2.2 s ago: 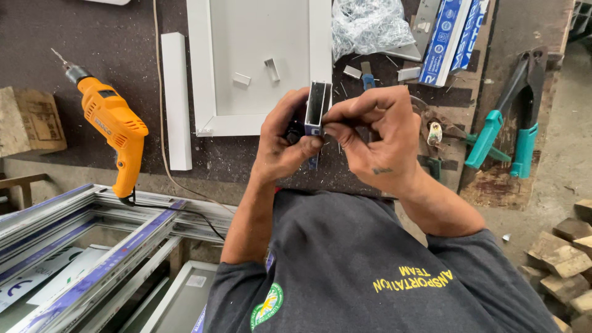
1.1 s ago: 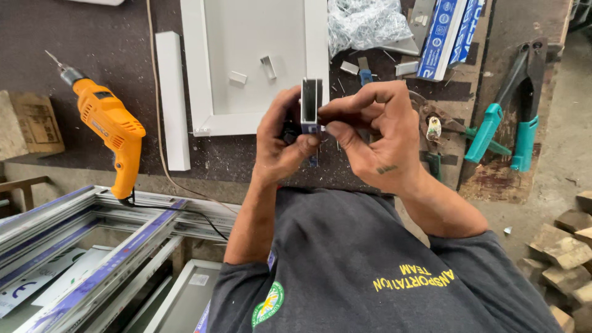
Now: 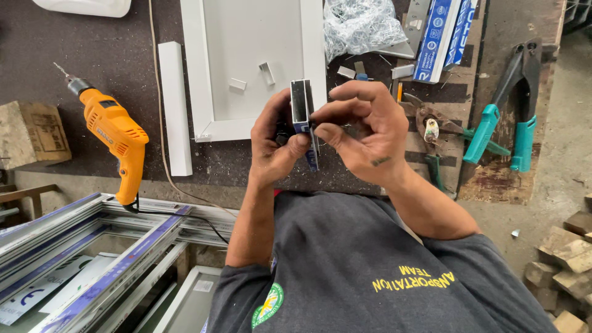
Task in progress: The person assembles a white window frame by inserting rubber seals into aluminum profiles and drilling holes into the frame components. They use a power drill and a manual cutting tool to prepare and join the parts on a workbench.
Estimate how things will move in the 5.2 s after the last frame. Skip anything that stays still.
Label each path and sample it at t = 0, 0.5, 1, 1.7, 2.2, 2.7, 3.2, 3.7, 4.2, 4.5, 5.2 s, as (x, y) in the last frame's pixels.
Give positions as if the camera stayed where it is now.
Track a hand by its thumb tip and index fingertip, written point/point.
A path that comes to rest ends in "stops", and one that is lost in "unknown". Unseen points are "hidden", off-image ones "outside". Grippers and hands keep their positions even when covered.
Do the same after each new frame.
white aluminum profile with blue film: (302, 109) (304, 119) (263, 117) (118, 155) (264, 116) (312, 26) (233, 110) (219, 146) (310, 79) (438, 76) (417, 74)
blue and black protective film strip: (313, 134) (318, 117) (333, 140) (409, 74) (249, 71) (219, 140) (247, 161) hidden hidden hidden hidden
left hand: (308, 139)/(295, 91) (322, 144)/(296, 103) (295, 126)/(245, 87) (49, 159)/(68, 132) (195, 81)/(232, 79) (163, 124)/(190, 137) (241, 149)/(253, 142) (239, 194)/(221, 184) (213, 239)/(227, 236) (282, 155)/(269, 141) (387, 5)/outside
right hand: (318, 127)/(338, 93) (327, 115)/(352, 101) (365, 144)/(352, 137) (493, 89)/(475, 85) (268, 80)/(251, 51) (297, 130)/(301, 97) (277, 167)/(256, 151) (254, 192)/(227, 164) (323, 150)/(304, 110) (394, 137)/(399, 96) (392, 116)/(411, 93)

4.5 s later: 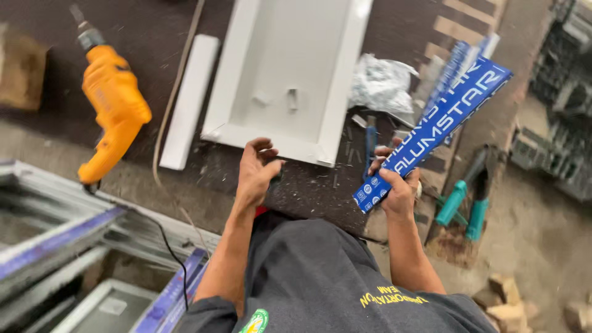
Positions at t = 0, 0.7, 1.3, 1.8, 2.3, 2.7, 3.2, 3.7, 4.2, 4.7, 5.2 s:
white aluminum profile with blue film: (433, 131) (414, 124) (388, 96) (377, 99) stops
left hand: (276, 154)/(267, 137) (419, 62)/(428, 48) (391, 75)/(399, 53) (378, 84)/(389, 75) (375, 86)/(390, 72) (377, 87)/(388, 78) (375, 85)/(384, 76) (379, 86)/(391, 76) stops
right hand: (384, 169)/(396, 137) (387, 151)/(404, 137) (346, 147)/(372, 122) (347, 153)/(361, 123) (346, 153)/(361, 122) (348, 154)/(358, 125) stops

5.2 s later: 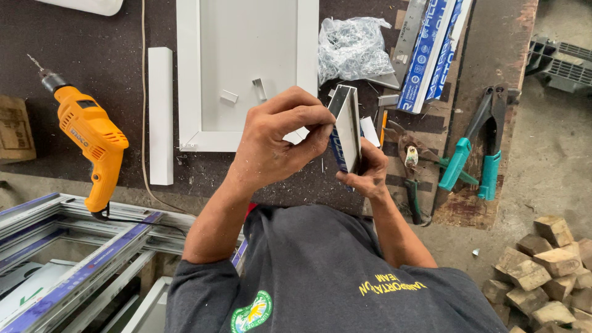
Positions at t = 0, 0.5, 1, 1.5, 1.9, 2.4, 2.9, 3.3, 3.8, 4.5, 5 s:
white aluminum profile with blue film: (345, 128) (356, 131) (355, 131) (341, 138) (350, 126) (352, 126) (346, 126) (350, 122) (353, 122) (371, 107) (414, 141)
blue and black protective film strip: hidden hidden hidden hidden hidden hidden hidden hidden (322, 111) (361, 129) (387, 141)
left hand: (330, 128)/(334, 121) (336, 132)/(348, 120) (324, 143)/(328, 127) (311, 144)/(309, 135) (311, 134)/(310, 127) (320, 138)/(322, 126) (313, 136)/(308, 128) (316, 131)/(315, 121) (318, 114)/(310, 110) (353, 114)/(346, 113) (364, 140)/(374, 145)
right hand: (340, 176)/(344, 145) (349, 163)/(350, 121) (337, 149)/(352, 114) (323, 149)/(342, 116) (332, 143)/(347, 106) (331, 144)/(349, 108) (329, 144)/(346, 109) (330, 143)/(345, 105) (330, 136)/(346, 112) (363, 145)/(371, 94) (397, 173)/(393, 120)

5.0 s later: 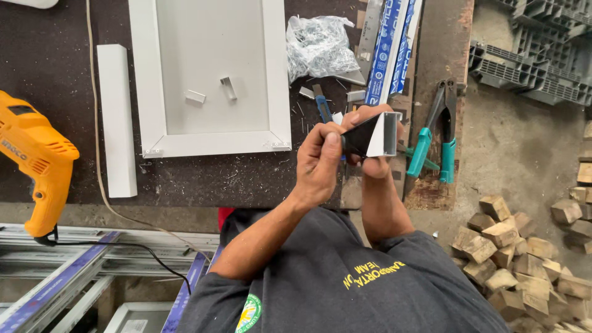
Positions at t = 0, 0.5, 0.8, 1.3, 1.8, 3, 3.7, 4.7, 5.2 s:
white aluminum profile with blue film: (381, 136) (387, 131) (404, 142) (389, 149) (410, 157) (398, 120) (367, 109) (409, 68) (390, 49)
blue and black protective film strip: (357, 139) (371, 125) (387, 149) (395, 163) (394, 162) (352, 153) (348, 139) (362, 146) (153, 189)
left hand: (335, 139)/(345, 144) (378, 129)/(368, 124) (387, 134)/(382, 140) (385, 163)/(385, 160) (390, 159)/(383, 153) (335, 176)/(319, 170) (324, 141)/(325, 146) (256, 196)/(262, 209) (51, 223)/(64, 217)
right hand: (370, 168)/(359, 119) (383, 165)/(370, 89) (408, 150)/(408, 106) (446, 154)/(449, 119) (441, 165)/(424, 141) (510, 117)/(453, 78) (438, 34)/(423, 23) outside unknown

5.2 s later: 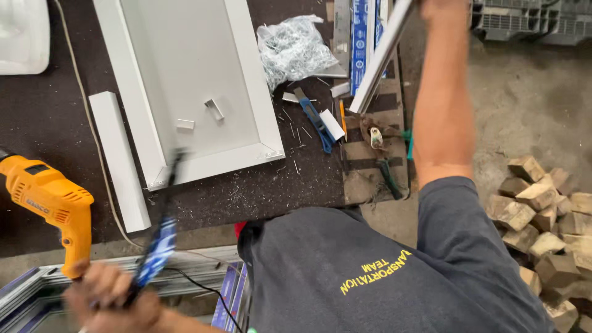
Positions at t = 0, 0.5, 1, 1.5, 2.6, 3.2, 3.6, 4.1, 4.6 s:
white aluminum profile with blue film: (364, 51) (331, 31) stops
white aluminum profile with blue film: (362, 39) (362, 39) (362, 39) (362, 39) (314, 106) (181, 209) (140, 257) (92, 295) (91, 283)
blue and black protective film strip: (159, 236) (237, 187) (285, 177) (291, 158) (241, 140) (140, 224) hidden hidden hidden
left hand: (73, 286)/(83, 279) (171, 211)/(173, 203) (284, 169)/(275, 143) (286, 149)/(292, 128) (266, 126)/(257, 112) (152, 212)/(147, 199) (112, 254)/(114, 248) (53, 299)/(62, 291) (23, 304)/(47, 295)

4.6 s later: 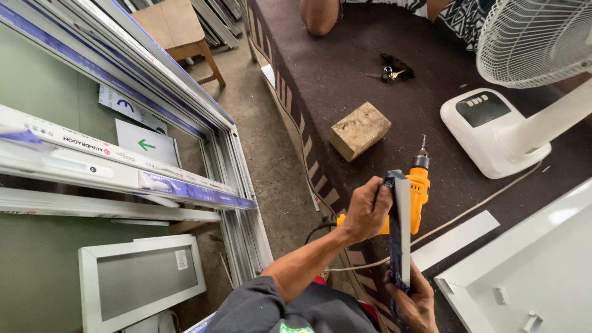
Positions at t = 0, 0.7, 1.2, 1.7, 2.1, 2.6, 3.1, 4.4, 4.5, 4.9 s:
white aluminum profile with blue film: (400, 231) (436, 243) (451, 241) (473, 202) (467, 193) (450, 198) (465, 197) (538, 296) (497, 234) (492, 217)
blue and black protective film strip: hidden (447, 211) (470, 214) (447, 210) (416, 209) (427, 206) (420, 195) (371, 212) (368, 199) (378, 215)
left hand: (389, 188)/(386, 198) (449, 213)/(437, 212) (476, 209)/(462, 207) (419, 245)/(409, 242) (379, 215)/(365, 207) (443, 187)/(425, 185) (399, 169)/(389, 181) (364, 207)/(343, 213) (358, 189)/(349, 182) (385, 222)/(384, 206)
right hand: (389, 284)/(397, 255) (463, 247)/(446, 218) (505, 211)/(484, 215) (536, 178)/(507, 172) (534, 163)/(509, 154) (500, 174)/(478, 168) (542, 169)/(518, 162) (512, 149)/(525, 151) (525, 167)/(532, 168) (567, 190)/(555, 184)

